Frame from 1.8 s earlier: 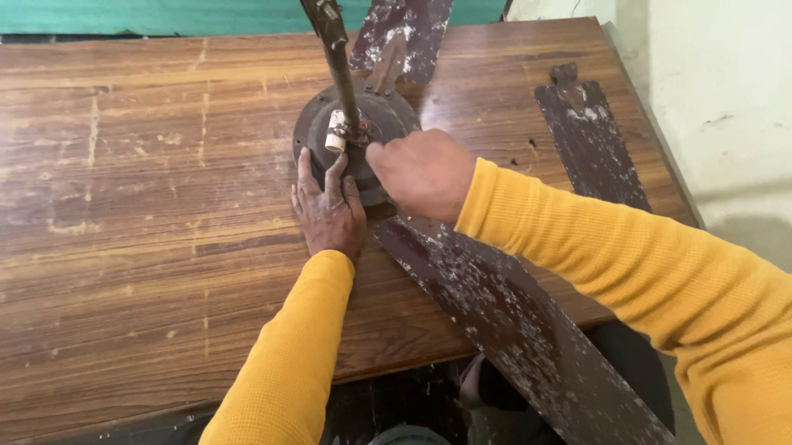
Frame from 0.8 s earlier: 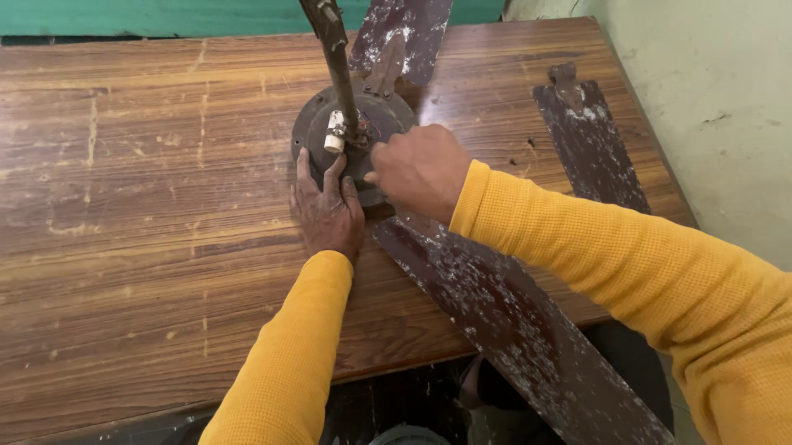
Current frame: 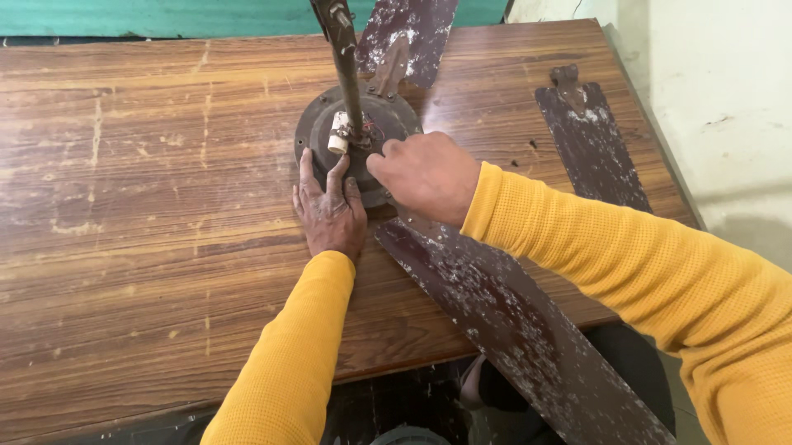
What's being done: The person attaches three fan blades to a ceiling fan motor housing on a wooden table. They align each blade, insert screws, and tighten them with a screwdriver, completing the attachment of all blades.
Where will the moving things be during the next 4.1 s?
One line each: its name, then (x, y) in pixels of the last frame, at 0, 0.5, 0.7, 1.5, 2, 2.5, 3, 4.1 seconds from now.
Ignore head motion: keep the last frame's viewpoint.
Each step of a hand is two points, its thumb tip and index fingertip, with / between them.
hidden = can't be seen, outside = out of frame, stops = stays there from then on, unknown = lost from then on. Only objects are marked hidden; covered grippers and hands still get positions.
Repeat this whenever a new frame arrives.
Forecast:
yellow screwdriver: hidden (390, 188) (389, 189) hidden hidden (416, 175) stops
right hand: (393, 179)/(391, 170) (400, 179)/(393, 168) (398, 180)/(392, 168) (389, 184)/(400, 182) (390, 188)/(407, 182) (438, 166)/(422, 160) (408, 174)/(432, 165) (410, 171)/(418, 155)

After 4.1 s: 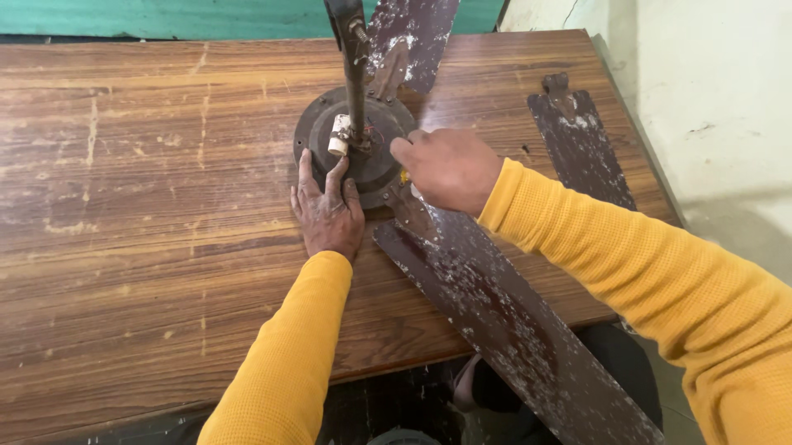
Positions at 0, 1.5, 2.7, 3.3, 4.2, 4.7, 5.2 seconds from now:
yellow screwdriver: (406, 177) (469, 223) (518, 121) (463, 242) (457, 249) (457, 249) (469, 234)
left hand: (351, 181)/(345, 161) (348, 183)/(341, 158) (372, 81)/(359, 79) (354, 79)/(340, 83) (366, 55)/(345, 62) (351, 74)/(340, 74) (359, 223)/(350, 200)
right hand: (406, 173)/(414, 157) (459, 242)/(487, 233) (512, 134)/(538, 137) (468, 245)/(481, 242) (464, 252)/(474, 242) (465, 249)/(473, 243) (468, 241)/(483, 242)

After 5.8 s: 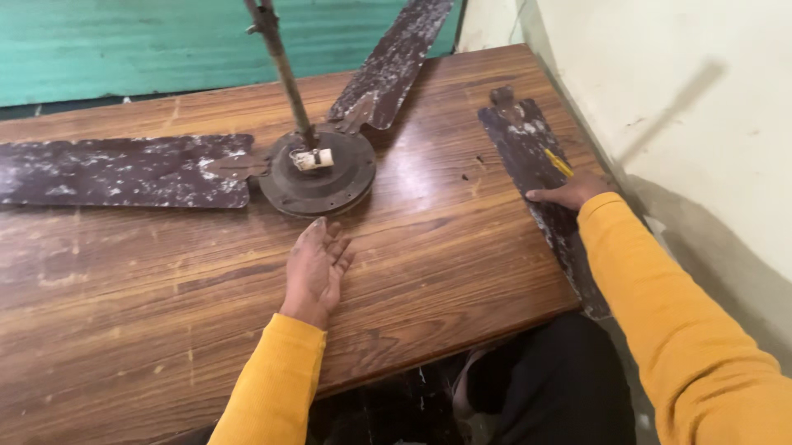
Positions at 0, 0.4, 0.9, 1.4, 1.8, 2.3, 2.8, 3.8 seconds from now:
yellow screwdriver: (558, 163) (567, 153) (598, 139) (504, 263) (443, 235) (442, 249) (433, 244) (420, 235)
brown paint-flecked fan blade: (554, 201) (552, 196) (548, 213) (461, 324) (455, 318) (444, 309) (441, 305) (450, 318)
left hand: (319, 224)/(325, 219) (320, 221)/(328, 216) (332, 216)/(342, 220) (320, 197)/(332, 201) (329, 195)/(332, 195) (335, 200)/(342, 200) stops
right hand: (530, 199)/(565, 191) (538, 191)/(568, 186) (567, 158)/(582, 172) (475, 278)/(496, 293) (431, 258)/(447, 235) (431, 258)/(440, 252) (412, 262)/(434, 248) (410, 249)/(424, 243)

